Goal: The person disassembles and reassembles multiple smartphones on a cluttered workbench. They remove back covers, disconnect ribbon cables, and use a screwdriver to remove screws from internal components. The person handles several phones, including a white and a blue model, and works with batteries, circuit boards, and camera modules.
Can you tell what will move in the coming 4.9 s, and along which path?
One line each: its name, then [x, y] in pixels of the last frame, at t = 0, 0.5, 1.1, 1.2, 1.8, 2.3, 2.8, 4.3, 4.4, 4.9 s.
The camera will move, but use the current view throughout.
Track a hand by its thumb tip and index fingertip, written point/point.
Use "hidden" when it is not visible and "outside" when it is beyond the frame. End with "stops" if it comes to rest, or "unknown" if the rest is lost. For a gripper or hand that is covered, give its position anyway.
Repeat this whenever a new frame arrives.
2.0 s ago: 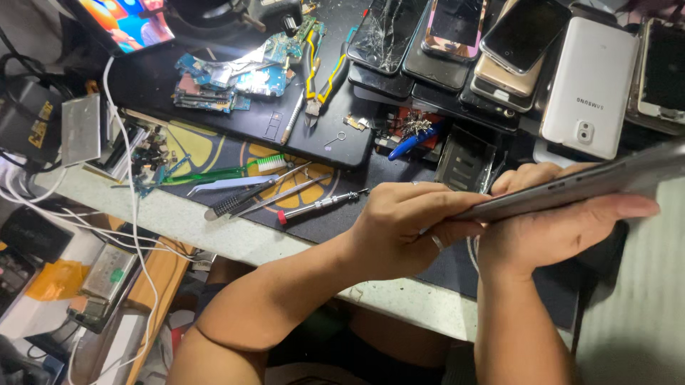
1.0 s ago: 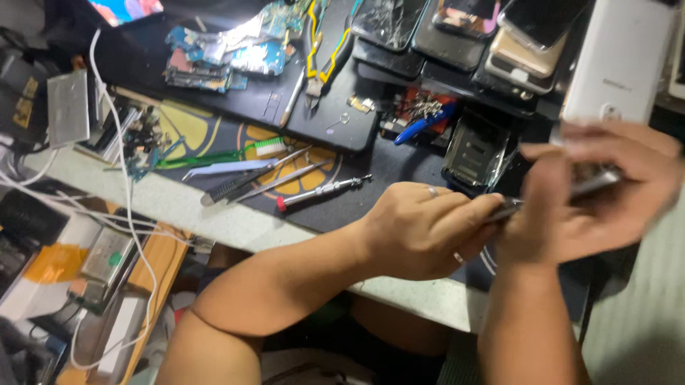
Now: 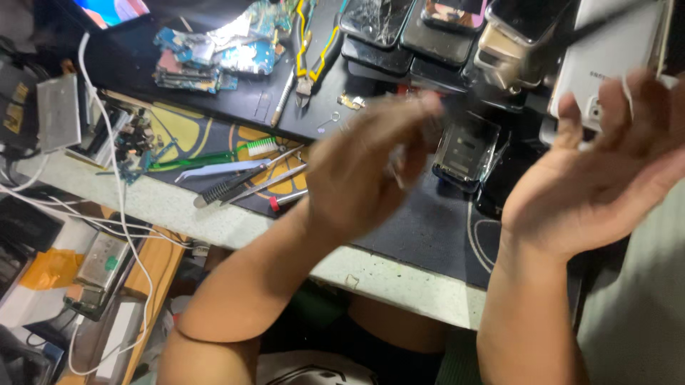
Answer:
opened Oppo phone with exposed battery: [508, 176] [508, 176] [508, 176] [508, 176] [508, 176] [508, 176] [508, 176] [553, 173] [553, 171] [554, 163]
left hand: [423, 140]/[429, 109] [417, 16]/[437, 11] [358, 55]/[367, 47] [353, 55]/[361, 46] [360, 56]/[366, 42] [373, 56]/[376, 39] [487, 85]/[498, 50] [495, 195]/[507, 144] [492, 192]/[504, 141] [507, 184]/[507, 131]
right hand: [676, 158]/[609, 122] [683, 202]/[580, 191] [678, 202]/[555, 199] [674, 194]/[557, 195] [660, 184]/[550, 196] [567, 169]/[508, 190] [676, 175]/[623, 197] outside outside outside

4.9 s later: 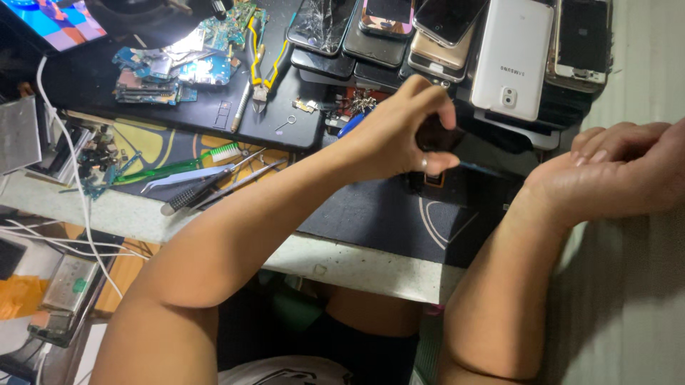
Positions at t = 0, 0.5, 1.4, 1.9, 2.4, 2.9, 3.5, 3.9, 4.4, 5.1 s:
opened Oppo phone with exposed battery: [482, 148] [476, 139] [321, 207] [344, 222] [359, 223] [355, 227] [320, 211] [334, 191] [365, 182] [341, 211]
silver screwdriver with red cap: [279, 187] [279, 187] [279, 187] [279, 187] [279, 187] [279, 187] [279, 187] [279, 187] [284, 187] [242, 183]
left hand: [449, 170]/[443, 124] [448, 135]/[433, 102] [284, 219]/[276, 203] [295, 205]/[301, 220] [313, 245]/[312, 196] [308, 246]/[305, 204] [268, 202]/[268, 198] [256, 184]/[253, 172] [263, 201]/[276, 188] [230, 195]/[235, 183]
right hand: outside/[613, 161] outside/[621, 166] [391, 184]/[396, 168] [371, 215]/[364, 191] [381, 200]/[377, 193] [377, 223]/[381, 203] [361, 243]/[341, 197] [363, 225]/[350, 181] [402, 216]/[373, 177] [353, 212]/[346, 185]

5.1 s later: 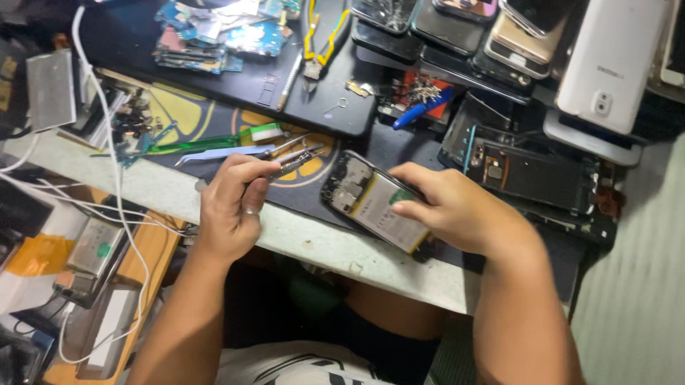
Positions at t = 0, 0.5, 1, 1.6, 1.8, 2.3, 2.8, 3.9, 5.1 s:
blue phone back cover: [530, 173] [530, 173] [530, 173] [530, 173] [530, 173] [531, 163] [512, 159] [444, 151] [456, 160]
silver screwdriver with red cap: [284, 167] [289, 200] [287, 206] [283, 205] [282, 205] [283, 205] [285, 205] [290, 204] [291, 203]
left hand: [266, 176]/[274, 164] [291, 202]/[280, 200] [296, 195]/[280, 196] [288, 195]/[281, 193] [290, 195]/[280, 193] [294, 194]/[278, 193] [297, 192]/[286, 191] [306, 198]/[288, 198] [308, 195]/[289, 198]
right hand: [393, 207]/[388, 177] [452, 192]/[453, 171] [500, 197]/[504, 185] [597, 135]/[608, 128] [537, 156]/[545, 148] [495, 198]/[521, 150] [495, 195]/[517, 145] [485, 111]/[401, 114] [492, 165]/[447, 114]

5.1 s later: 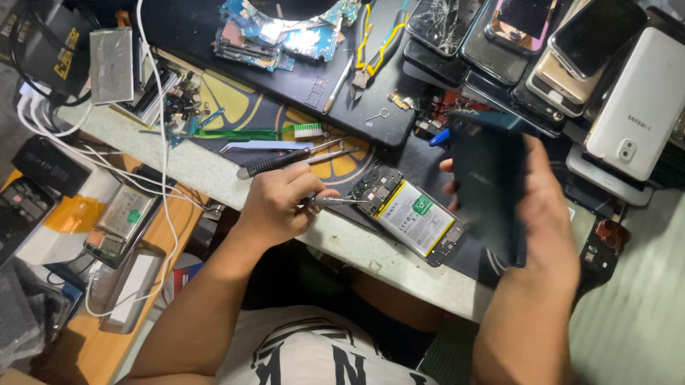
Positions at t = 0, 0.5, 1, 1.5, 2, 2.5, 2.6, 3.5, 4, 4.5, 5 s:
blue phone back cover: [489, 187] [420, 208] [451, 227] [444, 233] [440, 234] [439, 236] [441, 233] [416, 205] [405, 208] [401, 206] [409, 217]
silver screwdriver with red cap: [323, 200] [323, 199] [361, 230] [393, 233] [389, 233] [364, 260] [364, 261] [327, 253] stops
left hand: [336, 192]/[318, 193] [331, 190]/[318, 190] [361, 210]/[334, 214] [380, 210]/[368, 206] [378, 210]/[366, 206] [354, 221]/[350, 224] [352, 225]/[352, 223] [340, 209]/[311, 229] stops
right hand: [519, 195]/[480, 137] [407, 236]/[428, 180] [436, 256]/[464, 209] [429, 265]/[453, 221] [426, 265]/[449, 222] [427, 266]/[450, 223] [425, 267]/[452, 222] [422, 234]/[416, 208] [399, 247]/[417, 205] [393, 245]/[409, 199] [460, 237]/[475, 223]

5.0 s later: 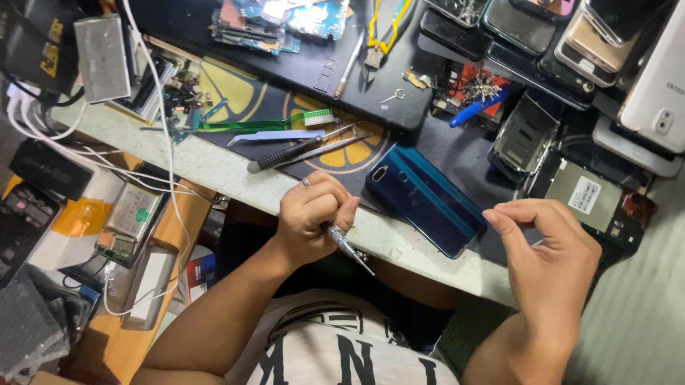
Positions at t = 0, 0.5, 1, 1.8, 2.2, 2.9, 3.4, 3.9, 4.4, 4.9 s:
blue phone back cover: [426, 200] [411, 197] [401, 224] [402, 233] [495, 218] [570, 194] [579, 189] [574, 199] stops
silver screwdriver with red cap: [345, 244] [343, 241] [523, 170] [567, 242] [482, 180] [355, 187] [390, 232] [319, 196] [368, 227] [350, 271]
opened phone with orange camera module: [591, 201] [591, 201] [591, 201] [594, 216] [560, 118] [397, 153] [418, 195] [412, 199] [413, 203] [398, 235]
left hand: [358, 199]/[332, 220] [356, 193]/[332, 216] [499, 215]/[499, 201] [533, 231]/[542, 205] [465, 189]/[459, 158] [371, 206]/[365, 177] [373, 217]/[368, 203] [367, 184]/[321, 183] [368, 226]/[343, 206] [354, 262]/[321, 238]
right hand: [481, 218]/[496, 203] [405, 236]/[428, 199] [388, 238]/[415, 190] [377, 245]/[396, 189] [467, 263]/[500, 221] [548, 238]/[566, 194] [563, 207]/[583, 178] [575, 159]/[591, 159] [581, 161]/[586, 163] [605, 166]/[608, 166]

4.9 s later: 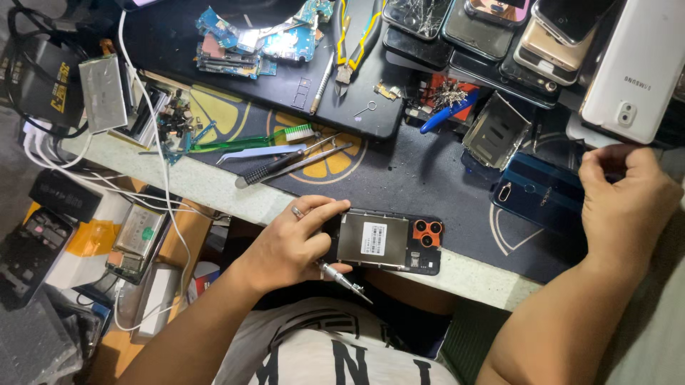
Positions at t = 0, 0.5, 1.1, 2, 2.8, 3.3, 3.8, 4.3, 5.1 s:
blue phone back cover: [544, 196] [544, 196] [548, 196] [593, 167] [542, 189] [554, 180] [574, 187] stops
silver screwdriver with red cap: [340, 279] [372, 267] [388, 224] [505, 162] [366, 187] [359, 192] [301, 205] [317, 213] [316, 213]
opened phone with orange camera module: [382, 241] [390, 203] stops
left hand: [345, 270]/[311, 247] [383, 238]/[344, 229] [414, 207]/[382, 219] [496, 173]/[491, 175] [390, 189]/[394, 194] [380, 191]/[383, 197] [318, 178]/[292, 206] [333, 185]/[307, 207] [330, 185]/[306, 208]
right hand: [594, 162]/[598, 162] [491, 219]/[497, 217] [517, 234]/[563, 190] [605, 203]/[617, 181] [538, 231]/[554, 193] [548, 222]/[560, 188] [529, 130]/[542, 141] [527, 127]/[537, 140] [529, 128]/[553, 129]

